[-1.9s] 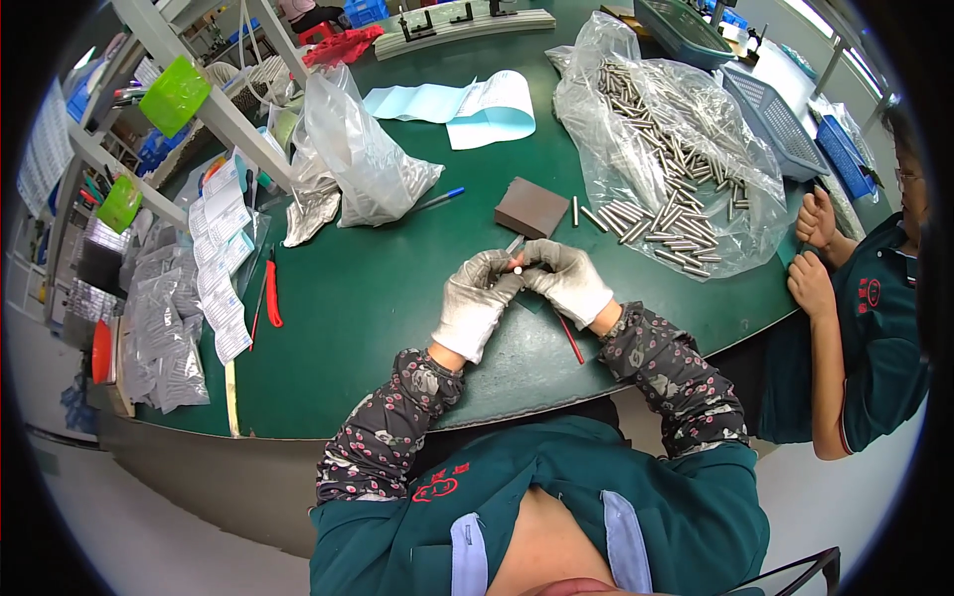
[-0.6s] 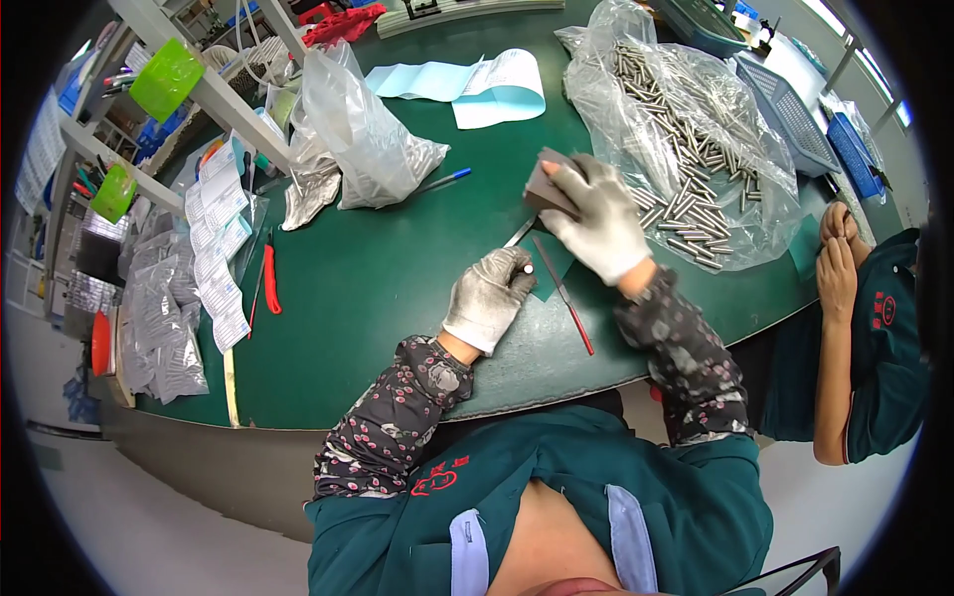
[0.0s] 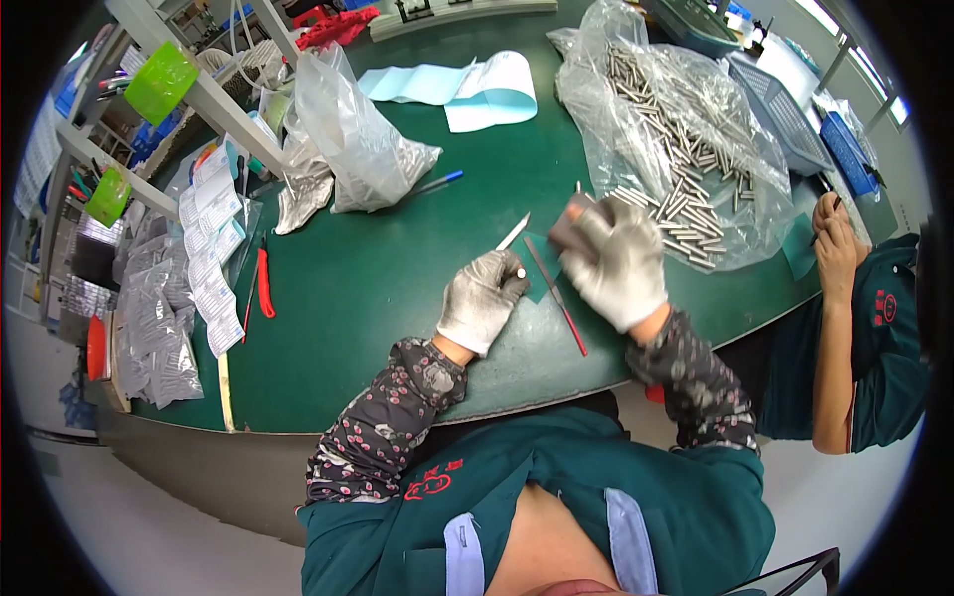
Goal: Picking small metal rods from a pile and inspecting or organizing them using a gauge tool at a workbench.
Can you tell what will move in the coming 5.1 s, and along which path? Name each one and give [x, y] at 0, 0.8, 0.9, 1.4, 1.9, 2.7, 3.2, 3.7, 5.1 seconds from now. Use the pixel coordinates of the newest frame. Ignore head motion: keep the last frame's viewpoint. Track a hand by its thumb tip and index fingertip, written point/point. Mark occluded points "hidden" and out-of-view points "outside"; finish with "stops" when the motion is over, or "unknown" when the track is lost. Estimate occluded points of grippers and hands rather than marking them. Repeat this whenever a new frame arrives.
brown sanding block: [574, 225] [552, 220] [548, 219] [548, 219] [548, 219] [548, 219] [548, 219] [521, 222] [550, 211]
bunch of small metal rods: [520, 274] [441, 278] [437, 277] [449, 274] [465, 267] [498, 264] [468, 248] [460, 258] [321, 135]
left hand: [522, 284]/[516, 275] [438, 233]/[446, 232] [421, 234]/[430, 231] [435, 247]/[451, 231] [458, 255]/[456, 227] [502, 294]/[486, 224] [483, 272]/[478, 240] [482, 270]/[478, 244] [309, 146]/[307, 135]
right hand: [566, 266]/[569, 223] [518, 260]/[522, 208] [486, 293]/[494, 238] [461, 291]/[472, 271] [458, 298]/[463, 263] [486, 291]/[493, 291] [494, 249]/[495, 241] [511, 234]/[513, 207] [572, 201]/[570, 166]

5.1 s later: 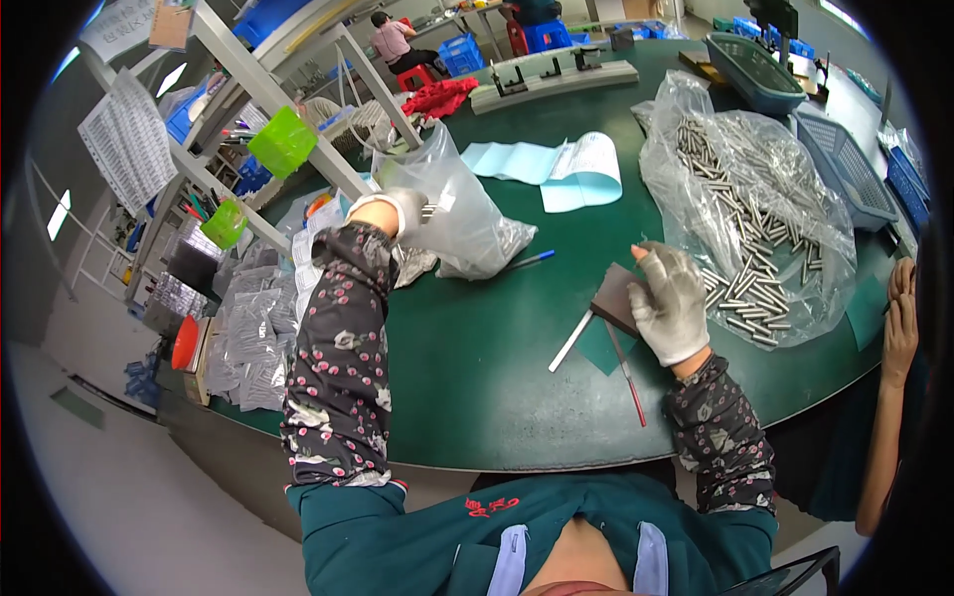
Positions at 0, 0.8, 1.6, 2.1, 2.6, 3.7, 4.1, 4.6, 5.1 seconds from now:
brown sanding block: [619, 297] [620, 303] [620, 303] [630, 304] [565, 229] [557, 225] stops
small metal rod: [666, 289] [666, 289] [666, 289] [665, 280] [656, 289] [673, 290] [678, 289] [630, 326] [604, 333]
left hand: [415, 221]/[412, 210] [439, 315]/[442, 305] [504, 351]/[506, 339] [596, 316]/[624, 272] [569, 291]/[578, 237] [613, 427]/[617, 385] stops
right hand: [641, 286]/[639, 254] outside [632, 376]/[634, 361] [682, 284]/[680, 280] [673, 293]/[673, 290] [677, 271]/[669, 288] [681, 272]/[677, 284] [633, 317]/[637, 311] [610, 333]/[618, 329]

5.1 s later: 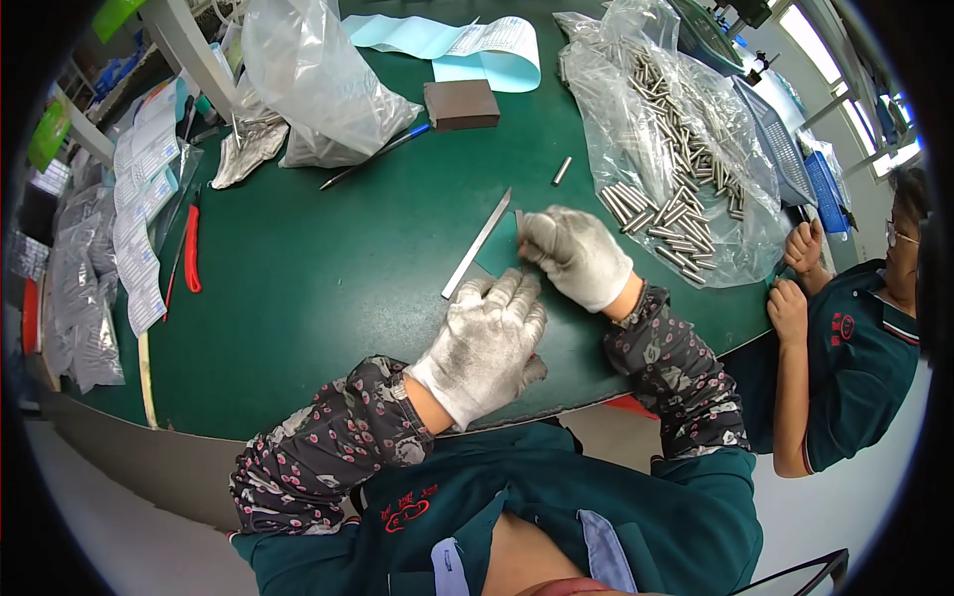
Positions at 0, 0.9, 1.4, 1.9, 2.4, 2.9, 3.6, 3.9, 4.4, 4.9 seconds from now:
small metal rod: [523, 244] [508, 253] [498, 314] hidden hidden hidden hidden hidden hidden hidden
small metal rod: [562, 170] [562, 170] [566, 163] [569, 239] [563, 237] [532, 254] hidden hidden hidden hidden
small metal rod: hidden hidden hidden hidden hidden hidden [622, 225] [618, 225] [524, 258] [530, 256]
left hand: [534, 368]/[533, 313] [498, 272]/[506, 270] [497, 271]/[509, 277] [485, 252]/[493, 253] [512, 224]/[515, 222] [528, 251]/[526, 246] [462, 214]/[477, 210] [495, 245]/[494, 240] [520, 257]/[518, 258] [507, 276]/[509, 241]
right hand: [524, 246]/[535, 241] [521, 286]/[511, 264] [581, 180]/[562, 165] [582, 224]/[567, 203] [574, 241]/[576, 237] [533, 266]/[536, 250] [638, 224]/[628, 215] [632, 219]/[623, 214] [526, 267]/[533, 249] [523, 268]/[528, 249]

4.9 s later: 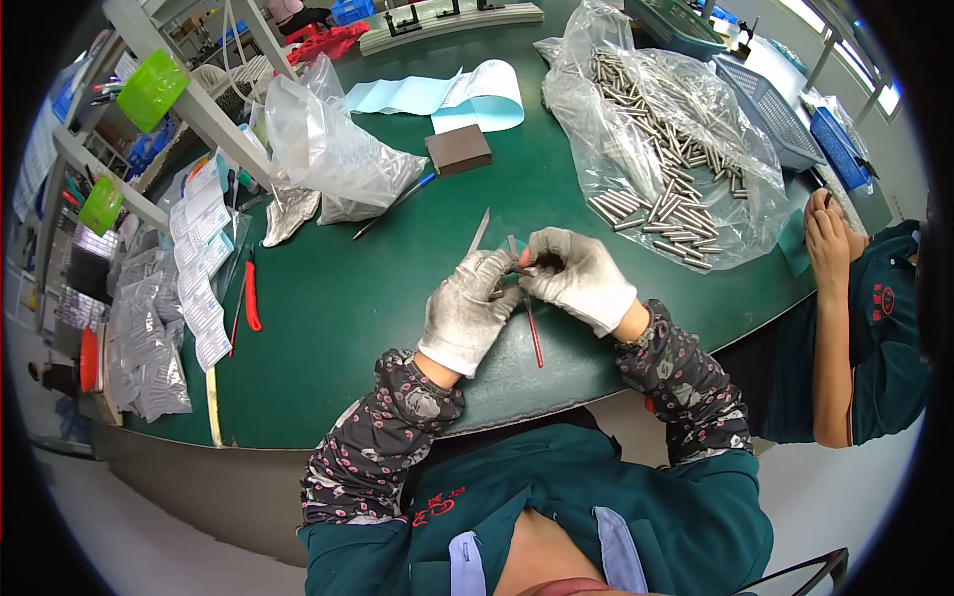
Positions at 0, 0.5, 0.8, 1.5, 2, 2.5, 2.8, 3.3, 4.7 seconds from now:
small metal rod: hidden hidden hidden [576, 245] [548, 253] [523, 269] [523, 270] [522, 264] [512, 246]
left hand: [514, 292]/[510, 261] [513, 290]/[510, 266] [522, 301]/[524, 272] [493, 263]/[500, 256] [522, 320]/[530, 292] [524, 328]/[531, 302] [525, 329]/[531, 301] [527, 327]/[532, 302] [504, 271]/[495, 251]
right hand: [521, 282]/[524, 265] [522, 276]/[517, 274] [539, 273]/[529, 273] [588, 254]/[585, 244] [551, 256]/[552, 249] [529, 273]/[530, 267] [533, 277]/[529, 265] [528, 269]/[529, 263] [523, 255]/[519, 238]

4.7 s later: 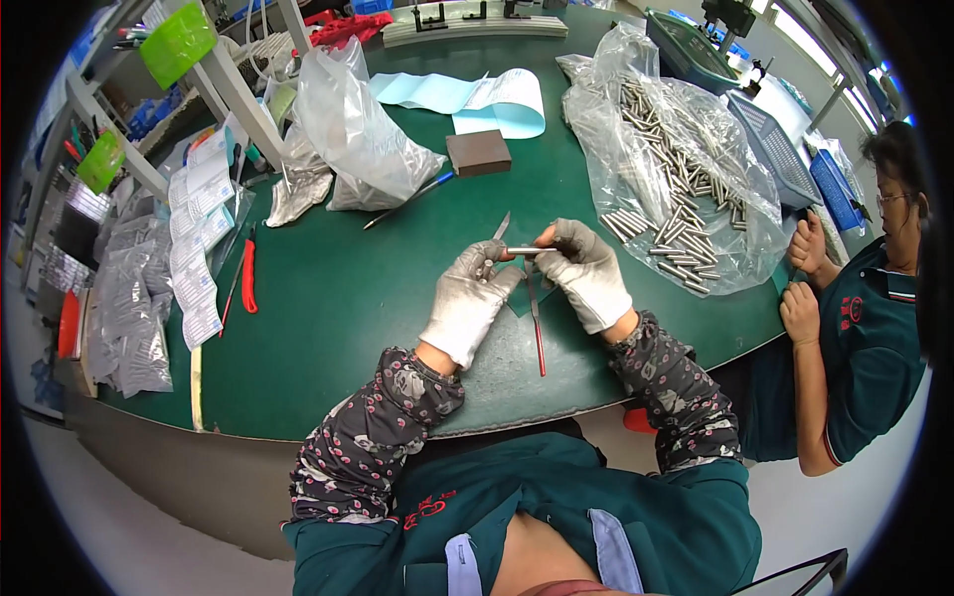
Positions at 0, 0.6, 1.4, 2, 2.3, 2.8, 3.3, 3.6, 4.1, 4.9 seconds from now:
small metal rod: [529, 250] [517, 266] [513, 273] hidden hidden hidden hidden hidden hidden hidden
small metal rod: hidden hidden hidden [610, 226] [597, 217] [533, 272] [528, 267] [535, 269] [530, 268] [540, 260]
bunch of small metal rods: [486, 271] [488, 276] [485, 284] [494, 290] [499, 293] [494, 278] [492, 276] [487, 272] [492, 274] hidden
left hand: [518, 274]/[511, 254] [518, 277]/[512, 261] [513, 277]/[509, 263] [496, 267]/[502, 263] [527, 295]/[528, 281] [528, 278]/[526, 266] [531, 273]/[527, 266] [525, 265]/[528, 260] [525, 276]/[525, 259] [526, 334]/[542, 308]
right hand: [539, 260]/[537, 244] [521, 277]/[516, 262] [544, 255]/[534, 258] [627, 230]/[629, 225] [609, 227]/[611, 223] [533, 282]/[527, 264] [531, 293]/[525, 273] [533, 287]/[527, 272] [525, 280]/[517, 262] [542, 264]/[543, 261]

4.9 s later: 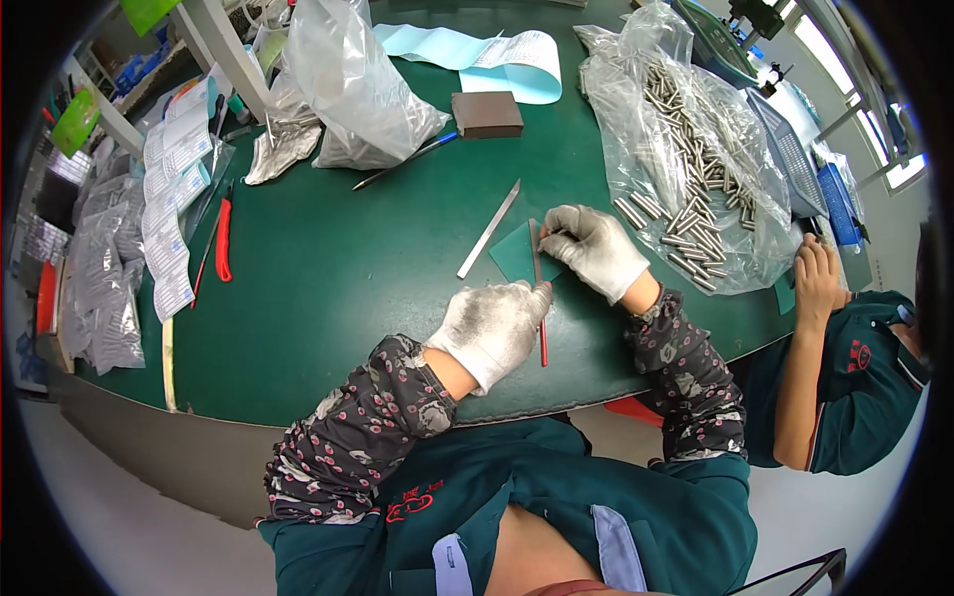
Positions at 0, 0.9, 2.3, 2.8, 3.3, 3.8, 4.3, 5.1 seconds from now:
small metal rod: [544, 238] [534, 244] [521, 237] [511, 246] [496, 247] hidden hidden hidden
small metal rod: hidden hidden hidden hidden hidden hidden [644, 207] [528, 245]
bunch of small metal rods: hidden hidden [482, 246] [483, 251] [474, 254] [459, 248] [526, 271] [481, 260]
left hand: [523, 317]/[542, 290] [529, 316]/[539, 296] [511, 245]/[514, 231] [516, 256]/[509, 234] [507, 252]/[499, 242] [484, 243]/[489, 234] [552, 280]/[544, 275] [513, 260]/[505, 246]
right hand: [546, 243]/[547, 240] [542, 255]/[543, 245] [534, 250]/[533, 233] [517, 255]/[522, 246] [553, 232]/[549, 231] [624, 210]/[624, 207] [643, 211]/[638, 199] [535, 250]/[525, 241]

